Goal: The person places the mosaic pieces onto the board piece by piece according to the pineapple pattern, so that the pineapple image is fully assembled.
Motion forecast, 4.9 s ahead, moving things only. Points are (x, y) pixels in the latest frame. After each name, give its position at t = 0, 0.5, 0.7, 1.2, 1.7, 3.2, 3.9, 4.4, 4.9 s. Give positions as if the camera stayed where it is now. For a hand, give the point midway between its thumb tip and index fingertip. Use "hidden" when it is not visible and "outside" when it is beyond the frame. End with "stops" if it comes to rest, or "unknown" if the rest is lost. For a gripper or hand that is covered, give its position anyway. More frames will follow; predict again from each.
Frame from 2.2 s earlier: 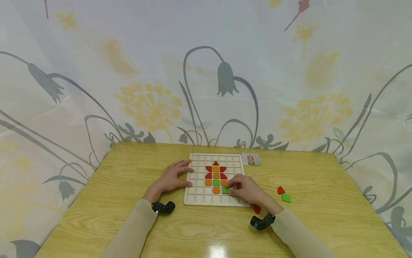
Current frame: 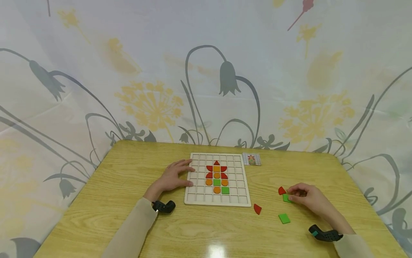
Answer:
green square tile: (287, 199) (287, 198) (288, 201) (290, 202) (271, 194) (209, 190) stops
right hand: (287, 193) (287, 197) (287, 198) (288, 199) (271, 191) (212, 187) (217, 183) (247, 183) (278, 206)

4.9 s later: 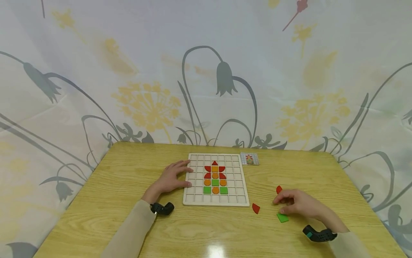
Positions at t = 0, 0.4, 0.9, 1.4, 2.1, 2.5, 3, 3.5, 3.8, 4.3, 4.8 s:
green square tile: (283, 217) (281, 216) (279, 211) (270, 198) (229, 191) (217, 197) stops
right hand: (276, 205) (279, 215) (279, 209) (267, 194) (229, 191) (219, 194) (218, 197) (221, 193) (232, 187) (273, 180) (281, 184)

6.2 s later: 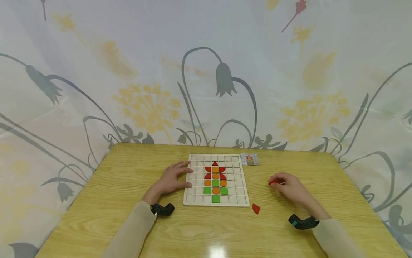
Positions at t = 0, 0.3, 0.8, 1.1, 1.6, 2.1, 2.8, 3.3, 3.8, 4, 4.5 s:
red quarter-circle tile: (274, 182) (256, 187) (232, 192) (225, 198) stops
red quarter-circle tile: (256, 209) (256, 209) (256, 209) (256, 209) (256, 209) (256, 209) (256, 209) (256, 208) (255, 204) (252, 197) (228, 193)
right hand: (270, 183) (256, 187) (233, 190) (226, 195) (225, 197) (236, 190) (255, 199) (255, 206) (258, 202) (254, 195) (229, 190)

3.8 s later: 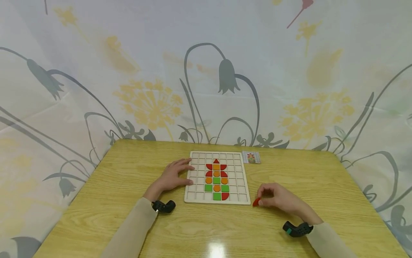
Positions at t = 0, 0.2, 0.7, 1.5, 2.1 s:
red quarter-circle tile: (256, 202) (253, 195) (229, 190) (209, 195) (209, 195)
right hand: (259, 200) (256, 193) (230, 188) (209, 192) (208, 195)

